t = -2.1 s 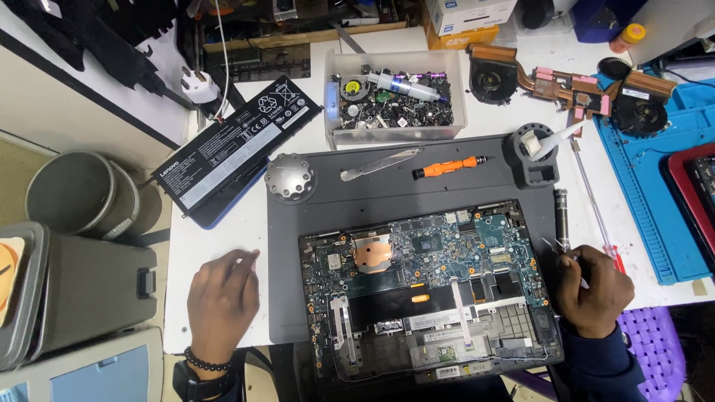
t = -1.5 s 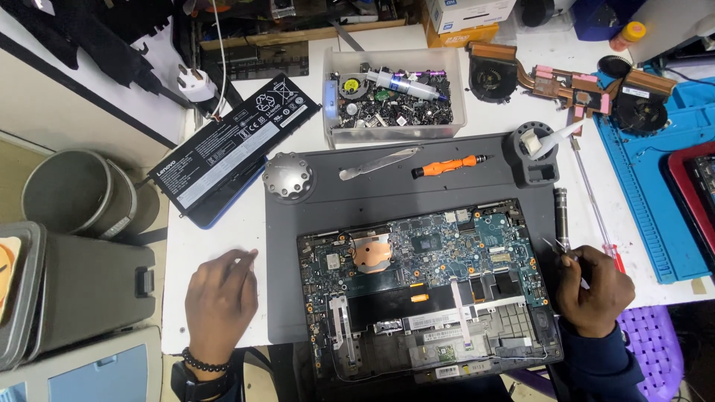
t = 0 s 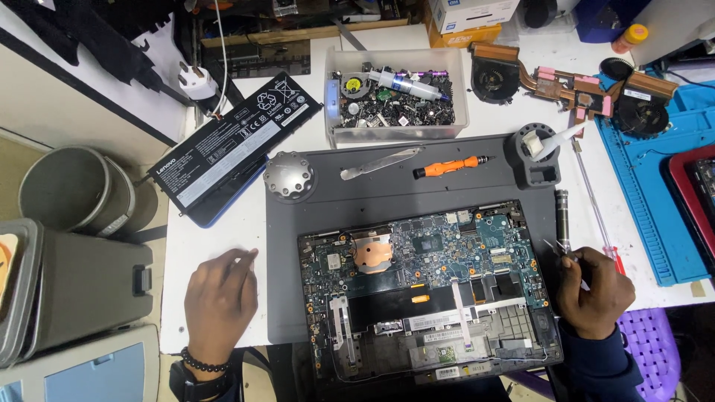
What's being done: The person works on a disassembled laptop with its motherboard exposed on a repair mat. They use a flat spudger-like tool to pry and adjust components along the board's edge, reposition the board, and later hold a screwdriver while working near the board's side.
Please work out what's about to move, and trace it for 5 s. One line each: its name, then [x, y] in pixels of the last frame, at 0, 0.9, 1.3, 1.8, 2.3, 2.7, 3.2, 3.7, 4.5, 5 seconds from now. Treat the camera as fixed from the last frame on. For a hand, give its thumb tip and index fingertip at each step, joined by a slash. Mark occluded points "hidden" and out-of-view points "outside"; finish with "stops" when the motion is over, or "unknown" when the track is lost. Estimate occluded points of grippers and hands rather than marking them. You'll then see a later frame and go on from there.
thin metal tweezers: [563, 251] [563, 251] [562, 251] [563, 253] [570, 253] [574, 256] [601, 273] [591, 262] [562, 258] [560, 256]
right hand: [572, 256]/[578, 256] [572, 256]/[578, 256] [572, 256]/[577, 257] [574, 257]/[577, 258] [582, 260]/[586, 257] [584, 262]/[588, 259] [605, 281]/[606, 270] [588, 268]/[599, 267] [558, 261]/[574, 260] [552, 258]/[572, 258]

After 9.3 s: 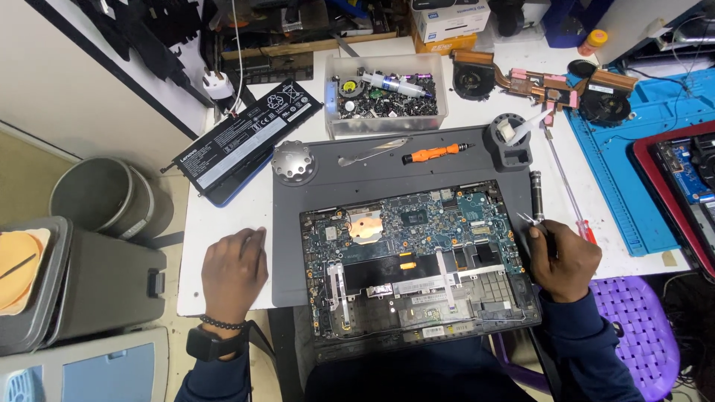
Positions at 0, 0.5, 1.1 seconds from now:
right hand: [538, 230]/[542, 226] [544, 233]/[547, 227] [539, 232]/[555, 235]

